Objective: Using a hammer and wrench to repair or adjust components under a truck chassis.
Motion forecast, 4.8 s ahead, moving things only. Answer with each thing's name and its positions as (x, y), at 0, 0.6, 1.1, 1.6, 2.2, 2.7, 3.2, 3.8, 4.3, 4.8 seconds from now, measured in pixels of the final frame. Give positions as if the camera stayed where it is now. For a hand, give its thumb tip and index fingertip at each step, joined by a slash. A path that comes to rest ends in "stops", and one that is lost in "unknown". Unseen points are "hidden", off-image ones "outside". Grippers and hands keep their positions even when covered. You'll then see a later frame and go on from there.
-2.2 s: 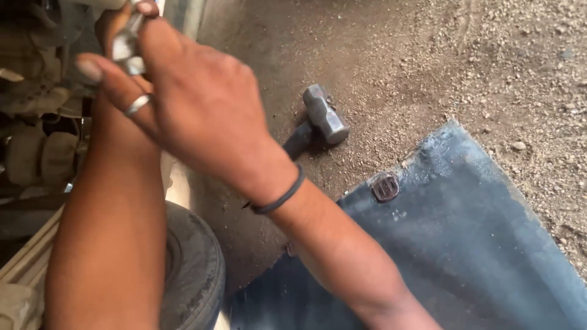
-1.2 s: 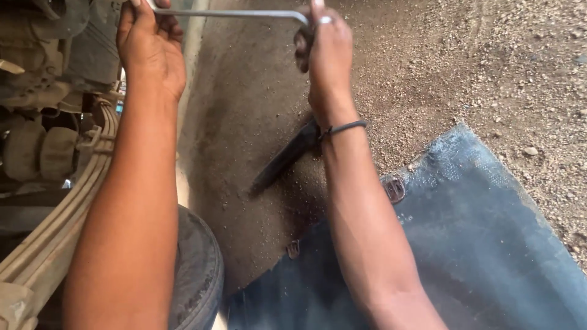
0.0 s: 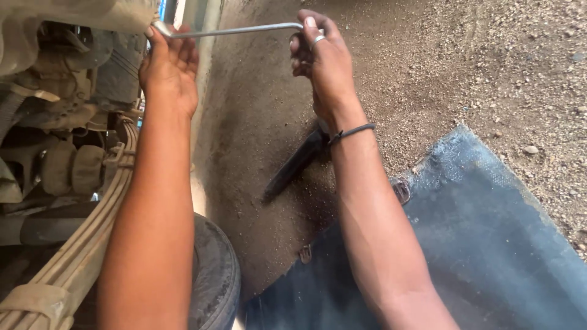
silver offset ring wrench: (238, 30) (243, 29) (249, 6) (231, 15) (205, 29) (243, 22) (243, 18) (242, 18) (170, 44) (186, 47)
left hand: (149, 27)/(164, 22) (157, 22)/(173, 25) (164, 9)/(179, 11) unknown
right hand: (310, 23)/(298, 18) (314, 14)/(302, 16) outside/(307, 13) unknown

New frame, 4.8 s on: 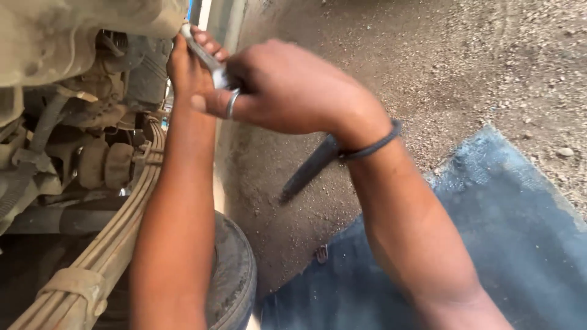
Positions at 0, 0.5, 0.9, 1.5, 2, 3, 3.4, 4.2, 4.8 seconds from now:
silver offset ring wrench: (207, 58) (203, 61) (243, 56) (255, 41) (263, 35) (268, 20) (254, 33) (217, 58) (226, 63)
left hand: (176, 28)/(192, 29) (186, 30)/(201, 29) (178, 45)/(195, 39) (187, 32)/(200, 32) (182, 35)/(191, 25) (355, 8)/(346, 17) (330, 42)/(321, 38) (192, 76)/(204, 78) (198, 33)/(208, 32)
right hand: (204, 99)/(256, 98) (193, 109)/(242, 110) (280, 56)/(283, 73) (308, 31)/(311, 51) (319, 24)/(320, 39) (363, 15)/(342, 29) (352, 6)/(325, 17) (212, 89)/(213, 63) (227, 68)/(239, 69)

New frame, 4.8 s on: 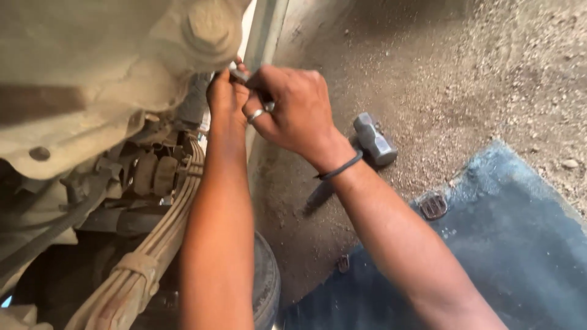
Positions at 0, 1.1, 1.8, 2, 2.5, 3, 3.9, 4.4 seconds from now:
silver offset ring wrench: (249, 86) (285, 67) (284, 57) (285, 56) (286, 53) (288, 53) (261, 72) (255, 67)
left hand: (226, 58)/(234, 58) (218, 65)/(229, 59) (215, 58)/(224, 50) (215, 54)/(221, 48) (214, 60)/(220, 49) (365, 39)/(345, 40) (301, 86)/(283, 95) (244, 96)/(247, 88)
right hand: (252, 93)/(262, 94) (325, 56)/(325, 55) (338, 42)/(334, 52) (340, 37)/(342, 50) (350, 30)/(337, 53) (393, 27)/(335, 53) (314, 31)/(291, 48) (268, 54)/(269, 57)

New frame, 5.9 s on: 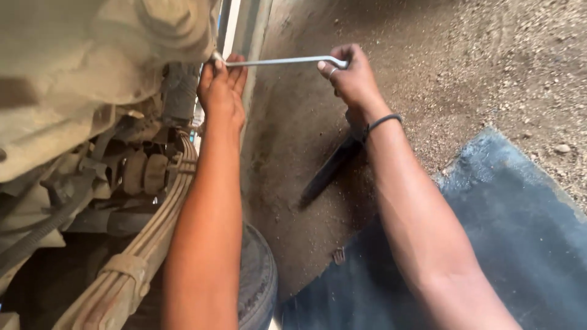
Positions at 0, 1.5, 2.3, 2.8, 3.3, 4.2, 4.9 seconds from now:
silver offset ring wrench: (280, 61) (282, 56) (247, 62) (237, 75) (264, 66) (275, 44) (277, 47)
left hand: (220, 64)/(218, 53) (354, 51)/(345, 48) (310, 65)/(292, 95) (227, 122)/(225, 108) (213, 66)/(222, 62) (217, 55)/(217, 46) (359, 25)/(343, 37)
right hand: (317, 68)/(329, 59) (409, 44)/(364, 53) (370, 26)/(350, 36) (240, 88)/(238, 68) (301, 59)/(298, 57) (347, 52)/(337, 42) (381, 29)/(346, 35)

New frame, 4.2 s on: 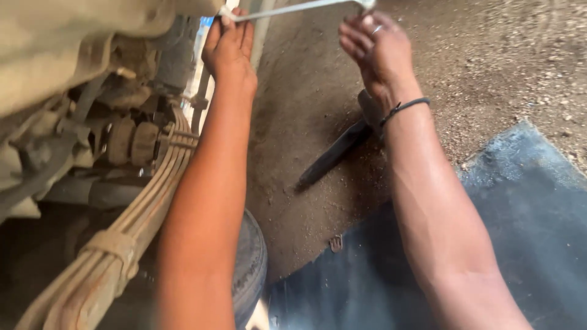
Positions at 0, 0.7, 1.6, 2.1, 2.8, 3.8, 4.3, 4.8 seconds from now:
silver offset ring wrench: (295, 8) (297, 12) (264, 48) (278, 24) (303, 24) (298, 16) (302, 18) (292, 20)
left hand: (229, 15)/(229, 5) outside/(370, 9) (308, 52)/(297, 65) (258, 54)/(280, 69) (238, 12)/(243, 12) (241, 28)/(247, 19) (329, 40)/(334, 32) (363, 25)/(352, 17)
right hand: (374, 24)/(363, 13) (414, 2)/(375, 5) (271, 59)/(260, 22) (271, 28)/(274, 17) (371, 21)/(365, 3) (378, 17)/(369, 3) (389, 15)/(366, 8) (426, 13)/(363, 22)

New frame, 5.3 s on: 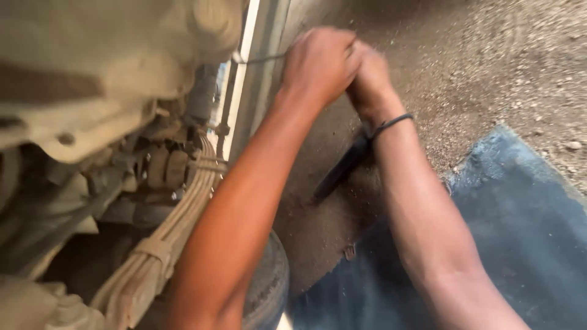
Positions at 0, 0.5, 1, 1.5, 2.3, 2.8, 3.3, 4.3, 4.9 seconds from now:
silver offset ring wrench: (283, 57) (280, 94) (270, 86) (312, 57) (310, 49) (316, 42) (302, 53) (280, 63) (280, 66)
left hand: (359, 47)/(350, 46) (300, 80)/(292, 88) (259, 103)/(265, 93) (265, 49)/(268, 41) (264, 68)/(259, 45) (410, 27)/(390, 28) (385, 47)/(366, 60) (241, 83)/(253, 77) (243, 63)/(248, 61)
right hand: (350, 42)/(330, 41) (269, 95)/(267, 52) (265, 72)/(262, 71) (348, 53)/(341, 44) (379, 53)/(378, 31) (442, 34)/(389, 47) (392, 42)/(372, 44) (278, 72)/(282, 55) (287, 69)/(296, 59)

